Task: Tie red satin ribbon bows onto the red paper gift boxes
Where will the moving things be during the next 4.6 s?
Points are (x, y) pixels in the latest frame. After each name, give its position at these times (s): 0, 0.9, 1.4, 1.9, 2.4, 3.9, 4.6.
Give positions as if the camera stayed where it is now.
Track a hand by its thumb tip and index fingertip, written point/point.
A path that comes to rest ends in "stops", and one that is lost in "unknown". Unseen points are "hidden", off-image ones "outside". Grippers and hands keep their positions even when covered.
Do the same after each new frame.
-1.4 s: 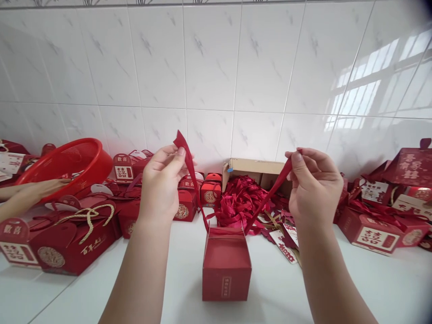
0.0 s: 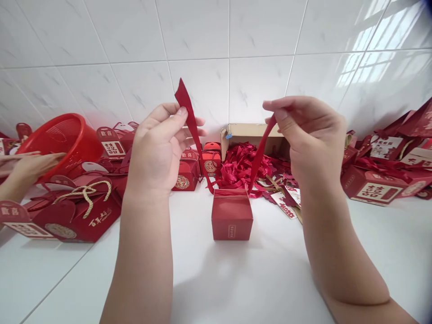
red satin ribbon: (260, 153) (251, 146) (241, 138) (231, 139) (226, 147) (226, 140) (229, 140)
left hand: (191, 109)/(192, 115) (240, 132)/(237, 136) (243, 132)/(235, 139) (223, 131)/(223, 123) (228, 132)/(220, 123) (229, 124)/(231, 124) (222, 130)/(219, 127)
right hand: (278, 112)/(274, 105) (251, 127)/(250, 120) (243, 133)/(239, 129) (248, 140)/(240, 142) (249, 149)/(235, 158) (247, 145)/(236, 148) (251, 144)/(245, 146)

